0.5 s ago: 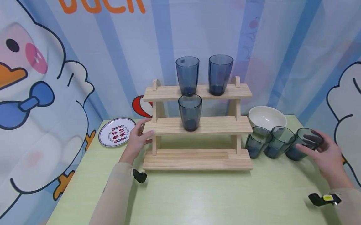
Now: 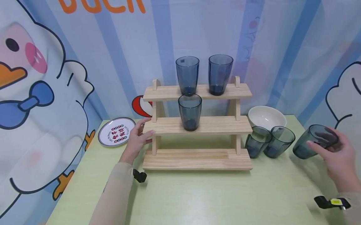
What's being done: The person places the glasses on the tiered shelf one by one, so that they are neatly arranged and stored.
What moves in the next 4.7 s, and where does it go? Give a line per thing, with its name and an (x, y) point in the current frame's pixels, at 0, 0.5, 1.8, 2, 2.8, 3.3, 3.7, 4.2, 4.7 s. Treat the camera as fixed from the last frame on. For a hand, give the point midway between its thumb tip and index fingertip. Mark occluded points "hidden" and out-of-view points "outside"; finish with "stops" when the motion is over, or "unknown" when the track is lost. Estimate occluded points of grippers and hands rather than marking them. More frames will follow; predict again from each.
smoky blue drinking glass: (314, 141) (322, 135) (288, 119) (278, 117) (242, 112) (229, 111) (224, 112) stops
right hand: (306, 133) (315, 127) (281, 111) (271, 109) (237, 104) (224, 103) (219, 103) stops

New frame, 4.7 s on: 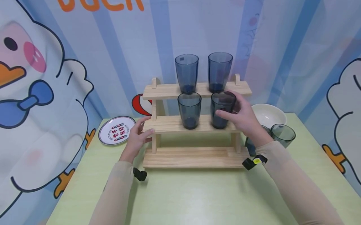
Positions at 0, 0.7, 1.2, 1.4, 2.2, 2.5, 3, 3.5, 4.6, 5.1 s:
smoky blue drinking glass: (281, 136) (281, 136) (281, 136) (281, 136) (281, 136) (281, 136) (281, 136) (279, 140) (282, 142) (292, 147)
right hand: (217, 102) (217, 106) (219, 107) (224, 108) (269, 111) (279, 114) (275, 123) (271, 127) (272, 133) (283, 136)

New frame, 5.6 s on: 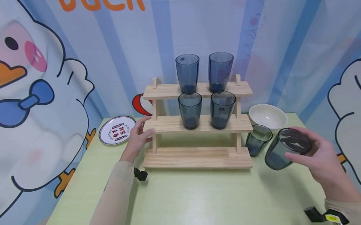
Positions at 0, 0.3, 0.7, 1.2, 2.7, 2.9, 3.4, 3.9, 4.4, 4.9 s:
smoky blue drinking glass: (287, 149) (273, 151) (243, 150) (213, 149) (192, 147) stops
right hand: (277, 138) (264, 140) (235, 140) (208, 140) (187, 139) (187, 139) (187, 139) (196, 142) (223, 146) (256, 135)

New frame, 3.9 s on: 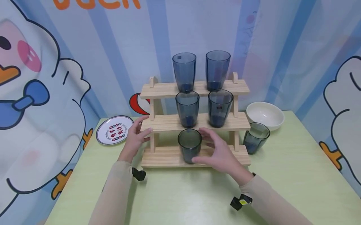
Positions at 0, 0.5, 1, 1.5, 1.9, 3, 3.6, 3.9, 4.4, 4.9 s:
smoky blue drinking glass: (256, 138) (256, 138) (256, 138) (256, 138) (255, 136) (263, 142) (273, 144) (270, 144) (256, 142) (241, 141)
right hand: (194, 141) (221, 145) (253, 132) (253, 130) (249, 130) (258, 133) (266, 135) (262, 134) (249, 134) (234, 134)

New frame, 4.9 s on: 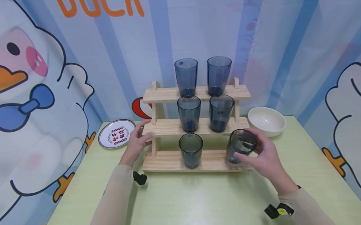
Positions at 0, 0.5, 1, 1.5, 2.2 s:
smoky blue drinking glass: (240, 146) (229, 149) (225, 150) stops
right hand: (235, 139) (223, 141) (220, 141) stops

